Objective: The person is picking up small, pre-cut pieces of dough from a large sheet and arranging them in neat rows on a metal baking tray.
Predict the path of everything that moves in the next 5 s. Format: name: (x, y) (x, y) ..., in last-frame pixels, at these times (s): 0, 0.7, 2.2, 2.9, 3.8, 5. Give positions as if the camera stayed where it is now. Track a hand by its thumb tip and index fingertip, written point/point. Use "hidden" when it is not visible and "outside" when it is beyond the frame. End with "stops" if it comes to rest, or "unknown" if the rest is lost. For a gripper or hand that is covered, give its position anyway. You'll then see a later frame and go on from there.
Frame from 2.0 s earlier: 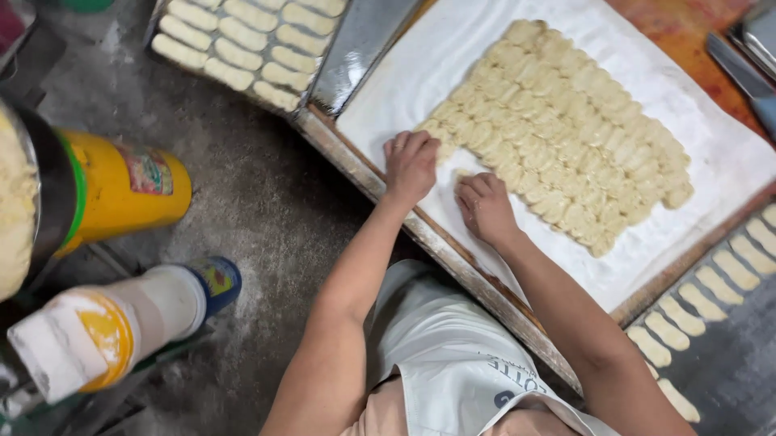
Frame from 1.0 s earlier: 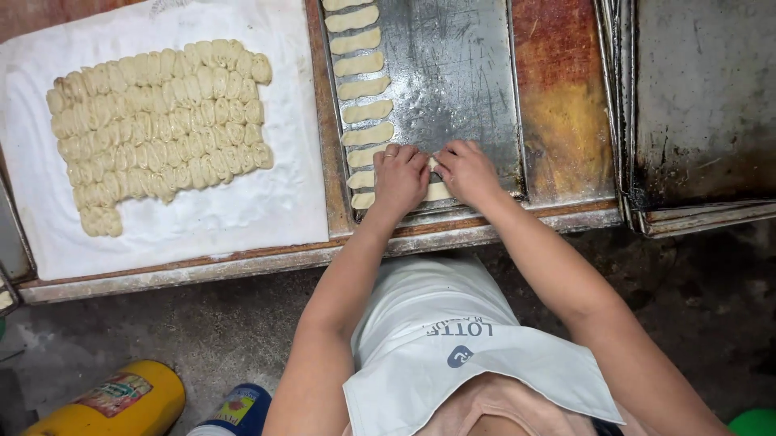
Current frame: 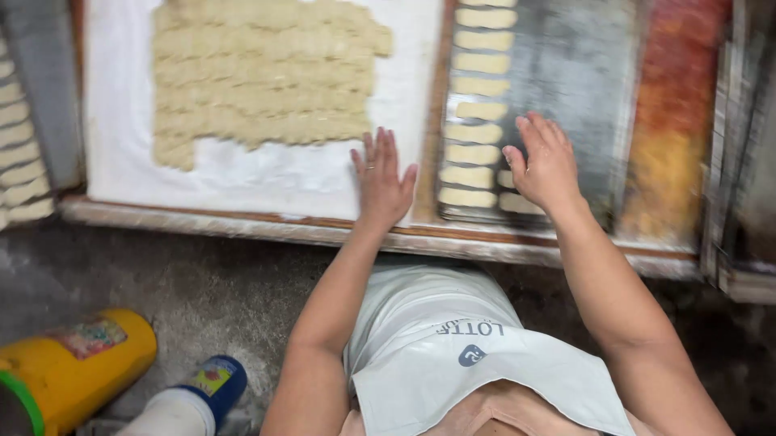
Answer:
small dough piece: hidden (182, 151) (527, 163) (519, 162) stops
left hand: (416, 166)/(391, 132) (170, 163)/(172, 162) (536, 169)/(532, 144) (438, 161)/(431, 125) (413, 178)/(401, 148) (176, 163)/(168, 158)
right hand: (507, 149)/(519, 120) (200, 171)/(202, 165) (529, 179)/(538, 148) (506, 193)/(504, 173) (436, 171)/(431, 146) (256, 124)/(261, 116)

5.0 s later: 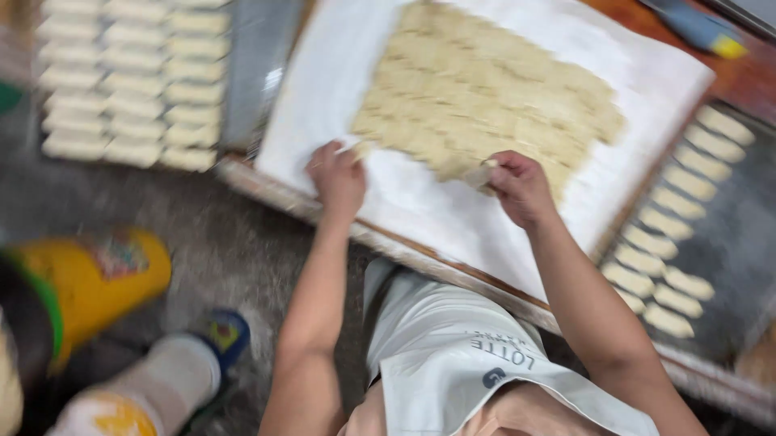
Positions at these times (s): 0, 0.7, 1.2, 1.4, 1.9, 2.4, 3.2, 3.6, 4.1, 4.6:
small dough piece: (359, 150) (696, 267) (680, 265) (688, 266) (708, 277) (699, 271) stops
small dough piece: (481, 173) (729, 255) (729, 255) (729, 255) (729, 255) (696, 248) (721, 259) (709, 253) stops
small dough piece: hidden hidden hidden hidden hidden hidden hidden hidden (538, 192) (664, 217)
left hand: (358, 163)/(355, 156) (695, 272)/(704, 264) (691, 275)/(695, 265) (691, 273)/(683, 268) (731, 319)/(709, 274) (688, 257)/(695, 241) (736, 295)/(716, 251) (647, 252)/(659, 217) (534, 202)/(530, 198) (591, 208)/(599, 200)
right hand: (486, 174)/(490, 164) (734, 281)/(740, 269) (683, 272)/(683, 269) (697, 276)/(696, 277) (696, 311)/(712, 274) (695, 258)/(695, 247) (709, 284)/(726, 255) (686, 265)/(718, 232) (543, 214)/(545, 203) (682, 224)/(685, 220)

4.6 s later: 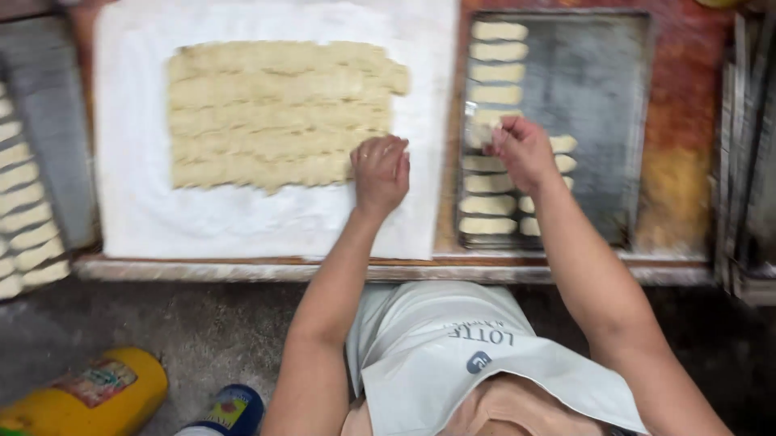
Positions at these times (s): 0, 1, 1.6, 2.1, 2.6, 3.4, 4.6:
small dough piece: (492, 131) (530, 129) (542, 128) (537, 123) stops
small dough piece: hidden hidden hidden hidden (357, 171) (549, 96) (542, 105)
left hand: (405, 155)/(408, 145) (540, 130)/(534, 124) (573, 151)/(543, 122) (451, 159)/(441, 131) (346, 176)/(347, 173) (528, 109)/(527, 97) (568, 123)/(542, 95)
right hand: (493, 131)/(495, 127) (542, 131)/(544, 130) (543, 155)/(550, 122) (515, 143)/(536, 108) (367, 180)/(367, 175) (571, 100)/(568, 95) (546, 130)/(545, 94)

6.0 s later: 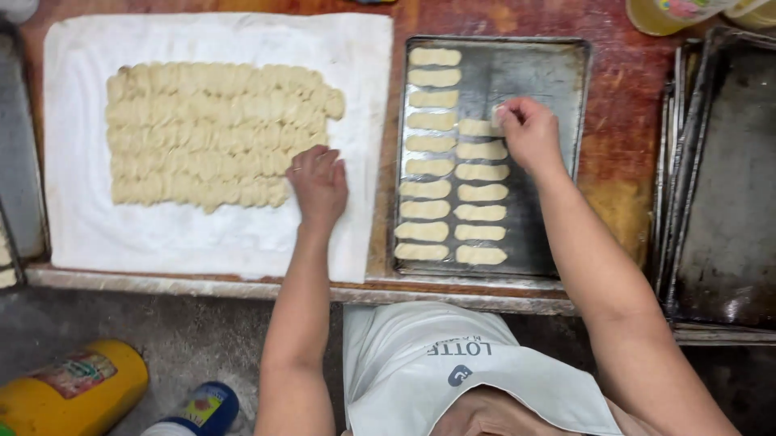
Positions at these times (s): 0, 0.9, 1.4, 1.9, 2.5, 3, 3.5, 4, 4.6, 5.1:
small dough piece: (498, 116) (484, 110) (478, 111) (484, 105) stops
small dough piece: hidden hidden hidden (271, 194) (288, 216) (503, 86) (486, 88) (489, 85) (469, 85) (497, 80)
left hand: (340, 163)/(338, 155) (497, 119)/(488, 90) (492, 132)/(475, 99) (238, 197)/(234, 192) (256, 199)/(255, 189) (442, 118)/(441, 115) (485, 95)/(485, 79) (494, 89)/(487, 62) (479, 97)/(460, 61) (312, 185)/(300, 167)
right hand: (503, 111)/(500, 107) (487, 128)/(491, 93) (481, 135)/(488, 98) (312, 195)/(307, 186) (291, 224)/(295, 219) (506, 80)/(513, 74) (494, 87)/(496, 85) (486, 96)/(503, 65) (467, 95)/(488, 63) (405, 107)/(417, 62)

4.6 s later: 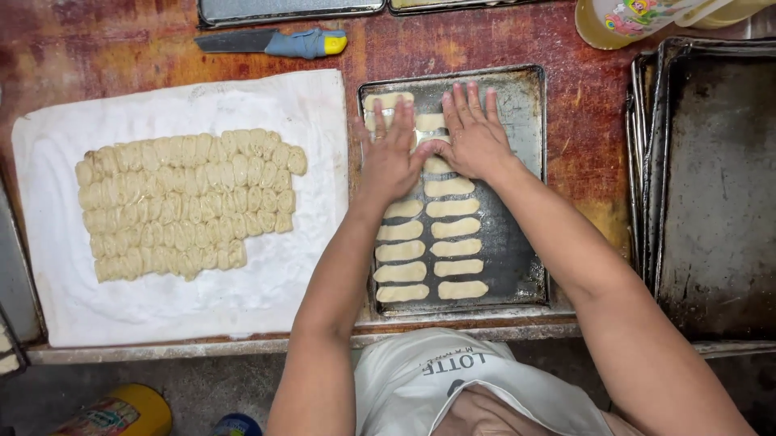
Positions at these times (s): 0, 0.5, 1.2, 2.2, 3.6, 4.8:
small dough piece: (429, 121) (448, 113) stops
small dough piece: hidden hidden (260, 277) (451, 94) (446, 88) (446, 88)
left hand: (435, 142)/(414, 103) (284, 242)/(270, 226) (215, 267)/(216, 260) (445, 108)/(444, 86) (353, 215)/(346, 196) (236, 272)/(233, 262)
right hand: (425, 138)/(444, 99) (366, 155)/(370, 110) (271, 289)/(272, 285) (460, 102)/(458, 82) (403, 135)/(403, 102) (294, 264)/(294, 262)

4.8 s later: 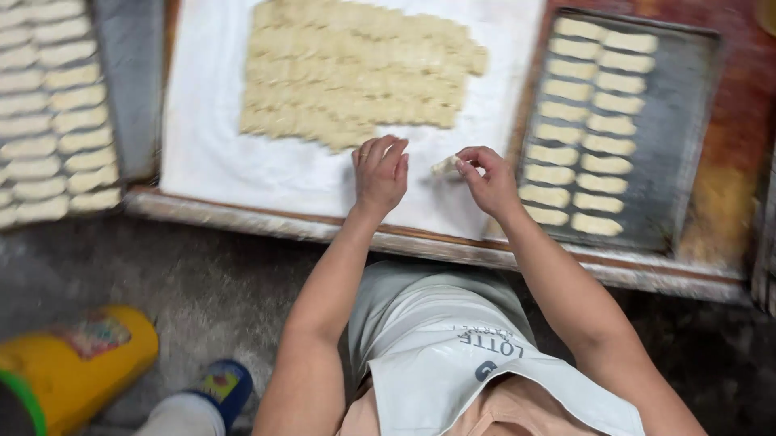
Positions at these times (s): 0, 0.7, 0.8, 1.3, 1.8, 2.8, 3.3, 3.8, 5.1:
small dough piece: (445, 166) (650, 232) (644, 231) (654, 238) (655, 238) (642, 236) stops
small dough piece: hidden hidden hidden hidden hidden (355, 128) (410, 172) (662, 199) (630, 216)
left hand: (405, 156)/(407, 143) (630, 236)/(633, 226) (636, 236)/(636, 226) (667, 251)/(658, 222) (669, 266)/(651, 226) (354, 143)/(355, 133) (364, 145)/(364, 130) (578, 189)/(580, 182) (629, 221)/(622, 218)
right hand: (461, 162)/(460, 161) (671, 235)/(668, 225) (650, 239)/(647, 227) (647, 257)/(651, 226) (643, 269)/(652, 231) (363, 148)/(359, 140) (414, 184)/(414, 183) (659, 200)/(672, 195) (633, 222)/(634, 225)

